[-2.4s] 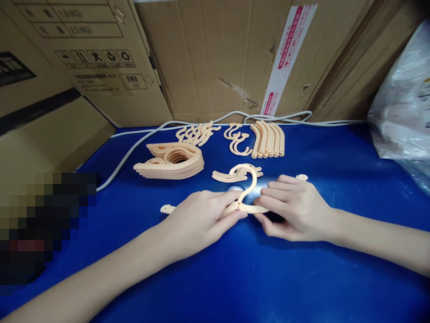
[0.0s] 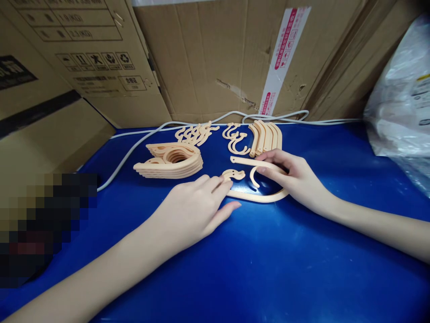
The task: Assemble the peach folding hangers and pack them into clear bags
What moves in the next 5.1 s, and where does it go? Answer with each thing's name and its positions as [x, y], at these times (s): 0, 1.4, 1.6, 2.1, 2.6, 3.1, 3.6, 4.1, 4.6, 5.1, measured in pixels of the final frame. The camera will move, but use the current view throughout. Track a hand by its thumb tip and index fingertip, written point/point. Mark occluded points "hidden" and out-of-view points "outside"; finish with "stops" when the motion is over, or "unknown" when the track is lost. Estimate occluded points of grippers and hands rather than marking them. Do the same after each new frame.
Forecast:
peach folding hanger with hook: [269, 184] [253, 183] [262, 174] [268, 177] [268, 177] [269, 177] [265, 180] [266, 179] [267, 177] [264, 180]
small curved peach hanger clip: [229, 175] [227, 184] [226, 179] [220, 180] [228, 195] [233, 196] [235, 195] [231, 197] [232, 195] [235, 196]
left hand: [238, 204]/[231, 184] [217, 190]/[218, 193] [215, 184]/[223, 182] [223, 183]/[219, 181] [227, 199]/[226, 204] [239, 204]/[225, 197] [237, 201]/[222, 195] [237, 202]/[224, 200] [237, 200]/[222, 195] [234, 199]/[223, 195]
right hand: [258, 167]/[256, 163] [247, 204]/[247, 195] [254, 208]/[253, 202] [252, 204]/[251, 195] [251, 202]/[244, 191] [253, 204]/[248, 193] [252, 204]/[247, 197] [253, 204]/[247, 196] [252, 202]/[247, 194] [253, 204]/[245, 197]

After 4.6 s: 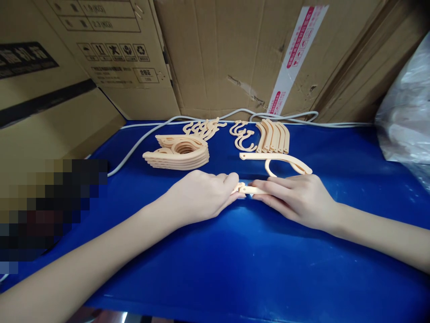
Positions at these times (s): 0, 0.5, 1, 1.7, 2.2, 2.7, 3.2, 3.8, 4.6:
peach folding hanger with hook: [274, 172] [271, 175] [268, 178] [268, 179] [268, 176] [267, 168] [268, 165] [279, 178] [269, 176]
small curved peach hanger clip: [237, 188] [240, 189] [239, 192] [238, 193] [233, 196] [229, 188] [227, 188] [238, 188] [252, 187]
left hand: [242, 193]/[227, 188] [240, 192]/[228, 188] [241, 197]/[230, 187] [240, 198]/[228, 194] [240, 198]/[227, 198] [236, 189]/[223, 194] [232, 188]/[219, 193] [233, 214]/[235, 216] [240, 206]/[236, 200]
right hand: [258, 196]/[252, 188] [259, 198]/[250, 191] [258, 200]/[248, 195] [259, 202]/[248, 196] [257, 202]/[249, 195] [260, 189]/[254, 182] [270, 157]/[263, 159] [279, 156]/[261, 149] [272, 163]/[263, 162]

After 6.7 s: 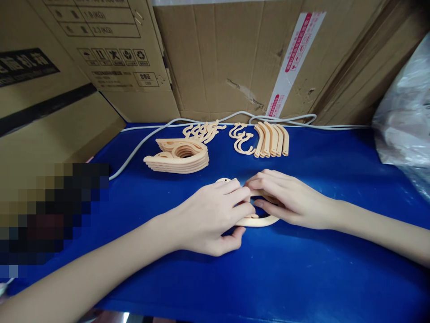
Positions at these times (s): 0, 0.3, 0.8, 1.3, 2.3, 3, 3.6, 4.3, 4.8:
peach folding hanger with hook: [259, 208] [268, 210] [267, 214] [264, 205] [252, 197] [227, 188] [232, 193] [237, 182] [237, 182]
small curved peach hanger clip: hidden hidden hidden hidden [237, 189] [233, 176] hidden hidden hidden
small curved peach hanger clip: [222, 182] [222, 182] [212, 184] [245, 152] hidden [260, 171] [254, 172] [261, 169] [260, 171]
left hand: [243, 226]/[247, 219] [253, 225]/[252, 217] [252, 226]/[257, 221] [247, 224]/[257, 221] [239, 194]/[230, 189] [223, 180]/[227, 179] [247, 207]/[245, 182] [242, 188]/[239, 190] [243, 188]/[242, 190]
right hand: [257, 204]/[248, 199] [255, 187]/[245, 184] [229, 181]/[224, 179] [268, 151]/[266, 152] [259, 187]/[250, 177] [260, 179]/[246, 164] [260, 181]/[243, 172] [267, 174]/[258, 174] [267, 175]/[261, 179]

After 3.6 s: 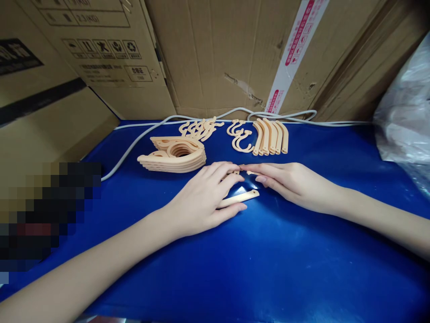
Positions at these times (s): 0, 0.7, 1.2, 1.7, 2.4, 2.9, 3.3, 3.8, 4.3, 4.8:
peach folding hanger with hook: [230, 193] [235, 182] [235, 182] [238, 183] [237, 185] [238, 186] [238, 187] [237, 188] stops
small curved peach hanger clip: [251, 172] [259, 169] [258, 171] [260, 178] [262, 184] [268, 185] [270, 187] [270, 188] [270, 192] [271, 194]
left hand: [245, 207]/[243, 182] [240, 188]/[236, 190] [241, 188]/[240, 190] [241, 192]/[243, 189] [240, 196]/[243, 195] [241, 196]/[238, 198] [239, 198]/[239, 198] [240, 198]/[239, 198] [240, 201]/[238, 202] [241, 202]/[239, 203]
right hand: [258, 180]/[240, 171] [266, 173]/[256, 173] [265, 174]/[260, 178] [259, 185]/[254, 179] [261, 188]/[253, 180] [259, 189]/[251, 183] [258, 190]/[251, 185] [257, 192]/[251, 182] [257, 195]/[254, 186] [257, 195]/[255, 189]

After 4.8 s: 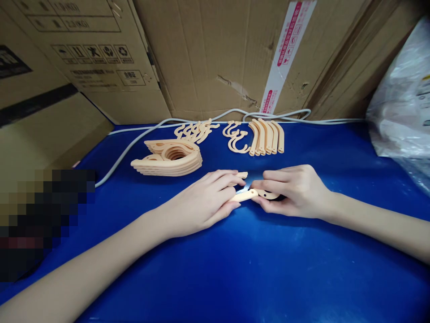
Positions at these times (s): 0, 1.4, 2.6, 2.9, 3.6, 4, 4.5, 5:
small curved peach hanger clip: [267, 195] [266, 168] [241, 166] [240, 195] hidden hidden [235, 201] [244, 195]
left hand: [238, 204]/[236, 205] [235, 195]/[242, 183] [233, 188]/[240, 177] [232, 189]/[239, 179] [238, 196]/[242, 183] [237, 197]/[242, 186] [219, 183]/[243, 185] [218, 187]/[245, 179]
right hand: [254, 196]/[252, 190] [258, 213]/[259, 202] [248, 198]/[250, 182] [250, 214]/[245, 201] [251, 204]/[247, 199] [251, 203]/[246, 196] [249, 201]/[243, 191] [253, 190]/[246, 184]

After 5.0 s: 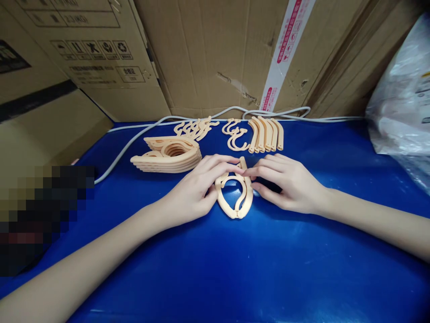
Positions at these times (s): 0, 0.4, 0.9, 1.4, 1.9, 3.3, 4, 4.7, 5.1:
peach folding hanger with hook: [234, 190] [242, 196] [243, 193] [240, 187] [221, 163] [168, 149] stops
small curved peach hanger clip: [220, 182] [225, 190] [224, 199] [223, 193] [200, 171] [148, 150] stops
small curved peach hanger clip: [243, 191] [247, 185] [239, 174] [228, 161] [216, 144] [157, 138] [156, 138] stops
left hand: [217, 183]/[244, 175] [221, 202]/[245, 174] [234, 211]/[245, 170] [238, 207]/[242, 165] [213, 186]/[229, 137] [164, 158]/[170, 130] [164, 160]/[171, 130] [152, 137]/[155, 133] [146, 137]/[155, 136]
right hand: [252, 186]/[245, 181] [250, 198]/[245, 181] [249, 210]/[240, 189] [255, 175]/[250, 168] [255, 171]/[250, 172] [251, 185]/[239, 181] stops

